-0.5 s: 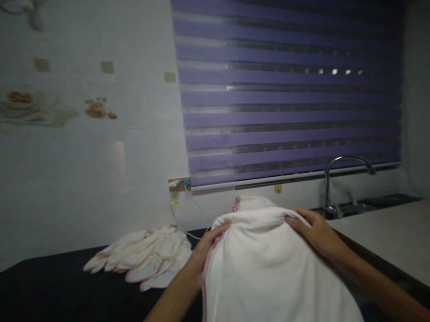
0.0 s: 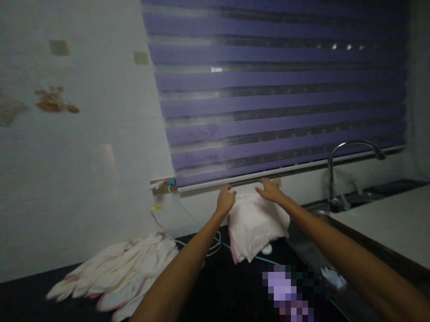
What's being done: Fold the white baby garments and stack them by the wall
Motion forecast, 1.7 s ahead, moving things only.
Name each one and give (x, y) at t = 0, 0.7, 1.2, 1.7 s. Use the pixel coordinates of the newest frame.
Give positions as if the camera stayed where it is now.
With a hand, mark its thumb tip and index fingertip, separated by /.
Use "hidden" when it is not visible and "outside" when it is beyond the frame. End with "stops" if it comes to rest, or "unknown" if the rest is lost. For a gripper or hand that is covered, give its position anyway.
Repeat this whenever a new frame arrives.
left hand: (238, 192)/(238, 190) (254, 245)/(255, 228) (225, 303)/(221, 281) (207, 294)/(203, 275)
right hand: (254, 190)/(257, 185) (253, 208)/(253, 206) (253, 209)/(255, 206) (210, 284)/(210, 275)

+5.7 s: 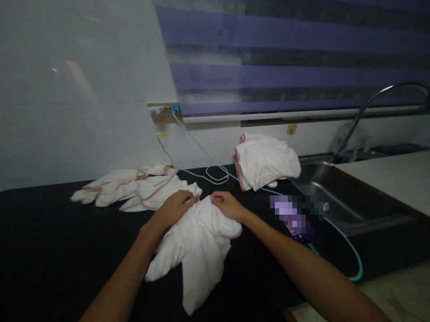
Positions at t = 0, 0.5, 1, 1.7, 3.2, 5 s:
white long-sleeved shirt with pink trim: (195, 237) (220, 247) (199, 234) (191, 261) (191, 247) (191, 250)
left hand: (199, 200)/(195, 205) (208, 222)/(209, 220) (179, 177)/(172, 174) unknown

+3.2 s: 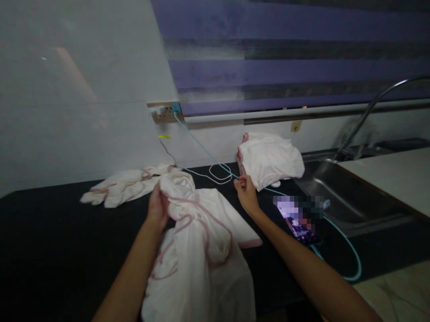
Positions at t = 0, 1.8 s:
white long-sleeved shirt with pink trim: (198, 246) (198, 258)
left hand: (167, 181)/(177, 181) outside
right hand: (235, 181)/(238, 182) (244, 200)/(238, 192)

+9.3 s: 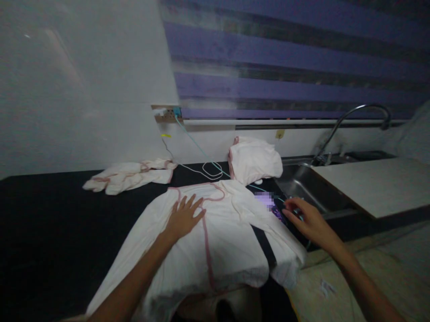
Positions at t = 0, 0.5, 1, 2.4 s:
left hand: (203, 213)/(202, 199) (206, 203)/(211, 189) (246, 213)/(240, 197) (246, 200)/(237, 188)
right hand: (288, 216)/(288, 210) (294, 257)/(305, 249) (302, 276)/(301, 279) (312, 184)/(312, 189)

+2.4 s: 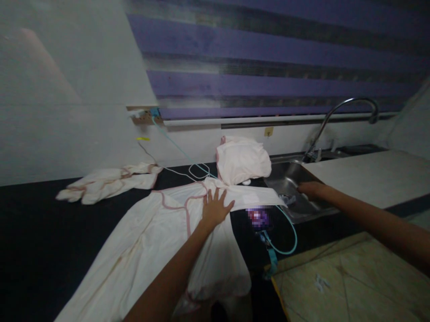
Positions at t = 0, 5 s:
right hand: (302, 183)/(302, 189) (200, 221)/(203, 212)

